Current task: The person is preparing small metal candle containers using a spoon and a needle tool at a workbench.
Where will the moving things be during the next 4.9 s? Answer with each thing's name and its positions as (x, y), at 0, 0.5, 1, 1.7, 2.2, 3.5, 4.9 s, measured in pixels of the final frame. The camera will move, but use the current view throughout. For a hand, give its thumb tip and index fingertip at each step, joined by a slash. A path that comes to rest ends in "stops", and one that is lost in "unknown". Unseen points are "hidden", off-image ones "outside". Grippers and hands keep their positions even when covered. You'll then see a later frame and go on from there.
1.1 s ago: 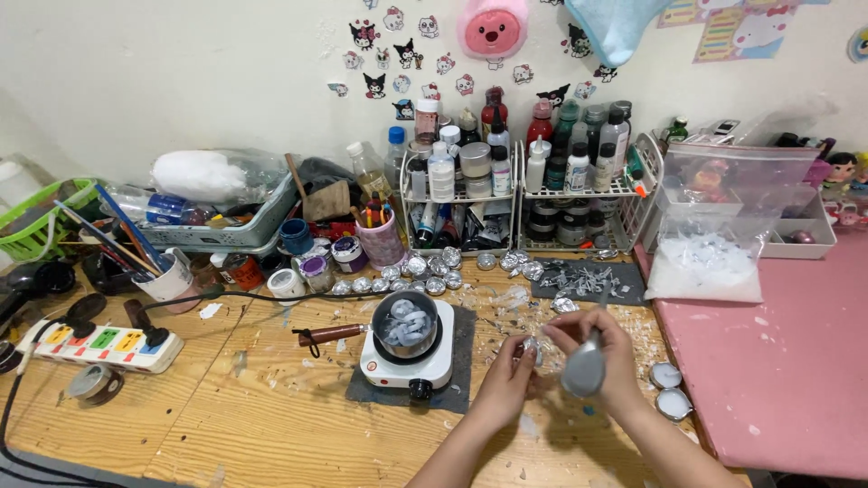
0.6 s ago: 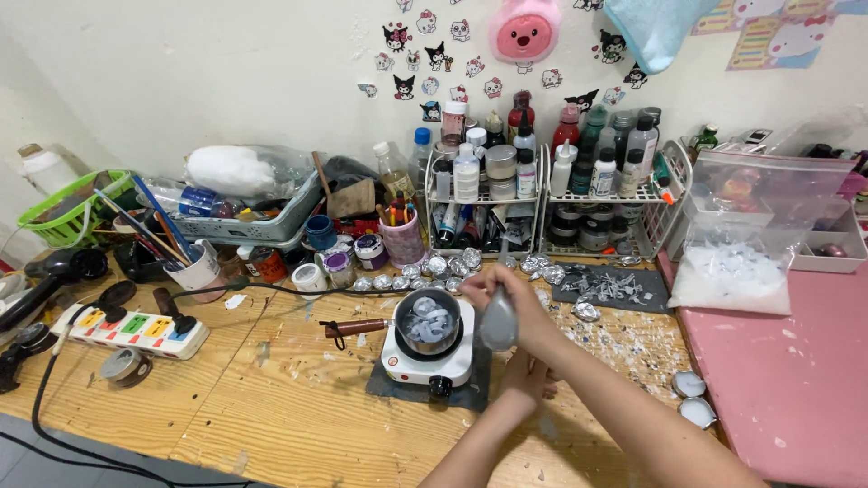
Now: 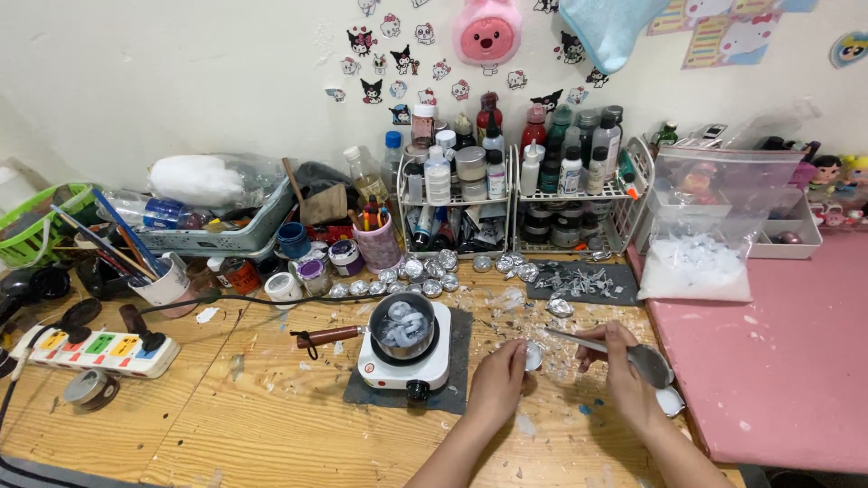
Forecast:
metal spoon: (617, 352) (577, 377) (579, 377) (587, 378) (604, 361) (575, 386) (557, 382)
left hand: (523, 349)/(528, 349) (518, 347)/(518, 348) (515, 344)/(516, 340) (513, 344)/(521, 338) (517, 344)/(530, 351) (533, 355)/(535, 358) (525, 355)/(522, 365)
right hand: (612, 327)/(582, 341) (568, 359)/(557, 356) (568, 363)/(561, 359) (569, 358)/(553, 355) (582, 339)/(563, 353) (549, 371)/(560, 367) (536, 366)/(539, 353)

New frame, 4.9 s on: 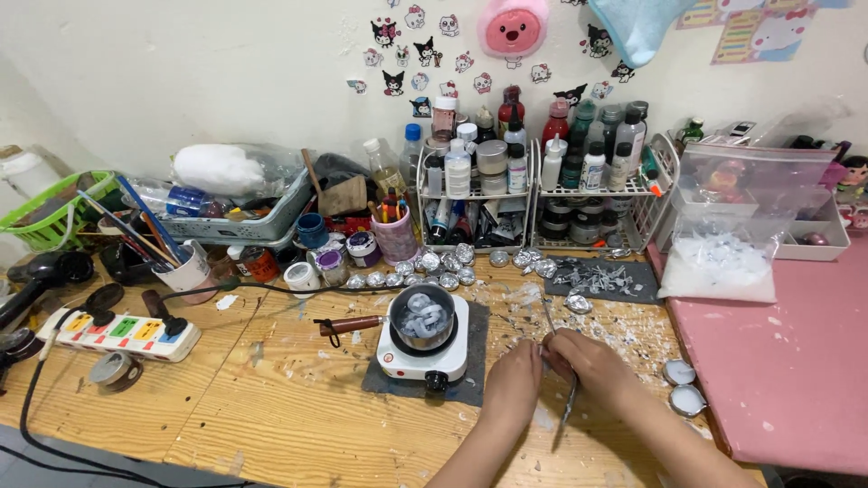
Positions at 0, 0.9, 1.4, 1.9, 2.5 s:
metal spoon: (570, 375) (554, 344) (533, 322) (558, 307) (576, 355)
left hand: (537, 348)/(534, 358) (521, 337)/(522, 345) (526, 345)/(523, 352) (531, 354)/(521, 349) (537, 361)/(527, 346)
right hand: (548, 359)/(552, 346) (536, 348)/(531, 331) (508, 304)/(505, 305) (533, 293)/(525, 276) (576, 345)/(575, 331)

